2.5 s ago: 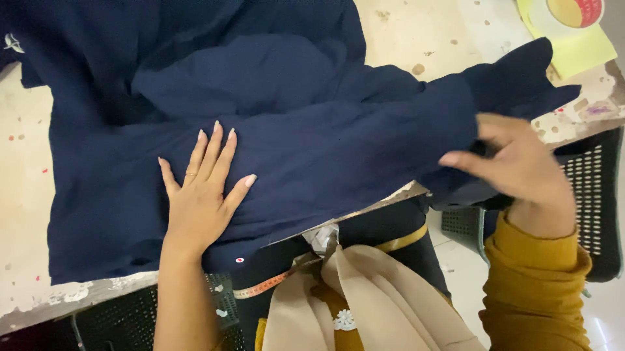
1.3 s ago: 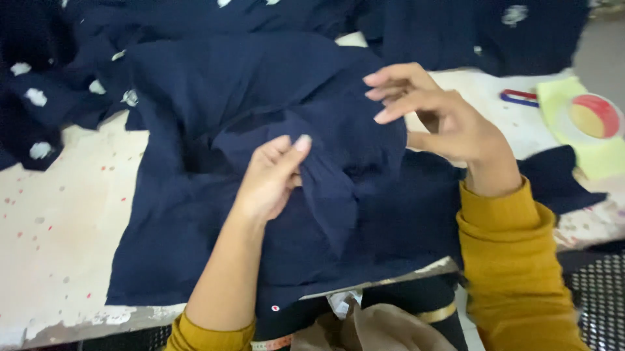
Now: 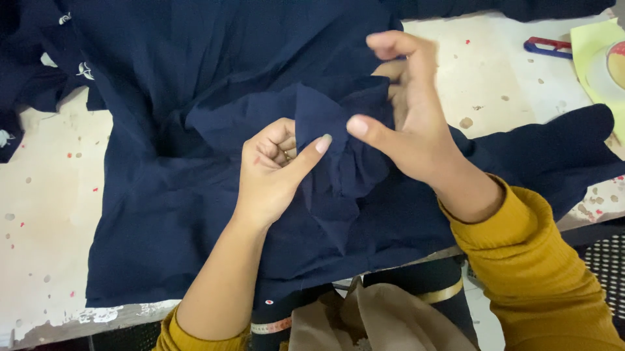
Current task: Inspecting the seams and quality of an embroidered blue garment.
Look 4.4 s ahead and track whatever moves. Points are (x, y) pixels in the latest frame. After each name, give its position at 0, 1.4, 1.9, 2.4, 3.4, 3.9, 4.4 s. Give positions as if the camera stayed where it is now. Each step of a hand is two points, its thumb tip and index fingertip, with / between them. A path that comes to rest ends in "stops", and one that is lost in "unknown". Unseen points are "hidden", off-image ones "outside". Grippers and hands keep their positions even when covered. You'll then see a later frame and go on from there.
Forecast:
navy blue garment with white flower embroidery: (264, 141) (277, 139) (277, 140) (276, 138) (276, 140) (275, 143) (260, 163)
left hand: (327, 143)/(319, 144) (354, 175)/(347, 122) (356, 188)/(349, 124) (343, 164)/(312, 118) (280, 140)/(269, 173) (282, 135)/(295, 138) unknown
right hand: (353, 118)/(368, 50) (396, 65)/(437, 23) (396, 70)/(443, 25) (360, 106)/(371, 63) (431, 74)/(415, 130) (422, 68)/(380, 80) (394, 195)/(384, 144)

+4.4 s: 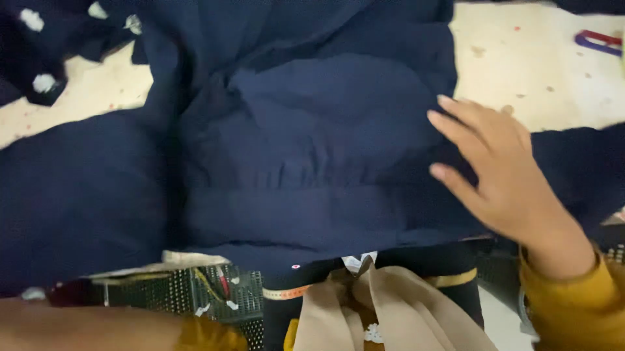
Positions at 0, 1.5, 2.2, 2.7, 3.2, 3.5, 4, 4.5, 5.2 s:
navy blue garment with white flower embroidery: (303, 127) (296, 158) (414, 137) (405, 135) (410, 158) (401, 160) (390, 162) (385, 172) (395, 136)
right hand: (435, 168)/(430, 117) (396, 244)/(386, 197) (419, 304)/(404, 282) (539, 99)/(589, 68) (621, 267)/outside (498, 186)/(487, 153) (362, 219)/(359, 213) (372, 257)/(366, 245) (395, 171)/(393, 160)

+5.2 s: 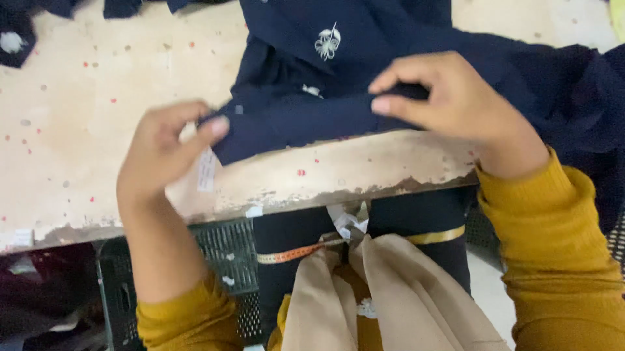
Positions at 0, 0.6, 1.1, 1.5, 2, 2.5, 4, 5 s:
navy blue garment with white flower embroidery: (376, 68) (387, 59) (384, 104) (384, 113) (384, 119) (384, 116) (380, 116) (385, 114)
left hand: (225, 125)/(222, 134) (217, 186)/(212, 177) (310, 191)/(320, 161) (306, 205)/(323, 180) (313, 240)/(302, 190) (302, 226)/(310, 214) (281, 226)/(262, 228) (279, 212)/(259, 226)
right hand: (377, 106)/(374, 96) (380, 150)/(371, 138) (379, 146)/(363, 112) (371, 197)/(345, 171) (377, 205)/(362, 193) (376, 201)/(369, 190) (391, 177)/(385, 172) (393, 172)/(385, 170)

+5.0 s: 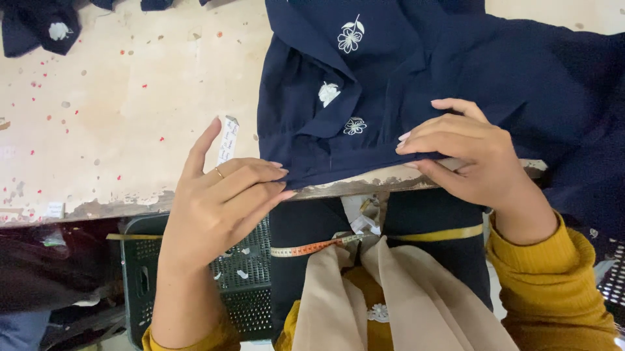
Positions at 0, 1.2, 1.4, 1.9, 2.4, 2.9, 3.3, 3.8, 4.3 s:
left hand: (291, 189)/(270, 201) (284, 191)/(291, 177) (285, 186)/(294, 152) (292, 182)/(303, 170) (294, 197)/(278, 173) (289, 186)/(297, 165) (287, 194)/(301, 177) (316, 216)/(305, 175) (293, 192)/(295, 178)
right hand: (411, 157)/(403, 154) (409, 162)/(401, 161) (407, 165)/(399, 166) (405, 159)/(399, 156) (309, 177)/(312, 180) (318, 191)/(310, 198) (314, 184)/(319, 188) (313, 181)/(321, 188) (387, 179)/(394, 174)

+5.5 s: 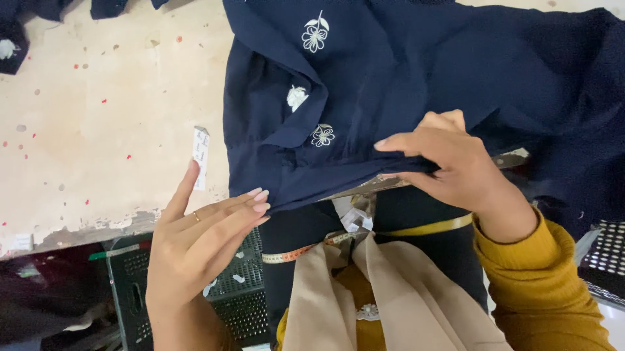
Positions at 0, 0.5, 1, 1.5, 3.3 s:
navy blue garment with white flower embroidery: (381, 93) (368, 98) (372, 98) (406, 84) (277, 68)
left hand: (260, 216)/(263, 209) (267, 222)/(255, 211) (261, 208)/(257, 199) (347, 176)/(374, 157) (138, 162)/(116, 185)
right hand: (390, 172)/(381, 150) (403, 161)/(388, 164) (392, 164)/(374, 167) (387, 160)/(393, 160) (514, 81)/(519, 30)

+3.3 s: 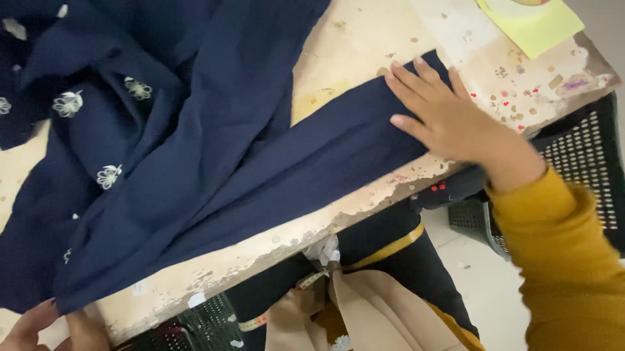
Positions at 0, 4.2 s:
left hand: (75, 277)/(54, 309) (45, 284)/(31, 279)
right hand: (392, 117)/(385, 73) (525, 189)/(517, 169)

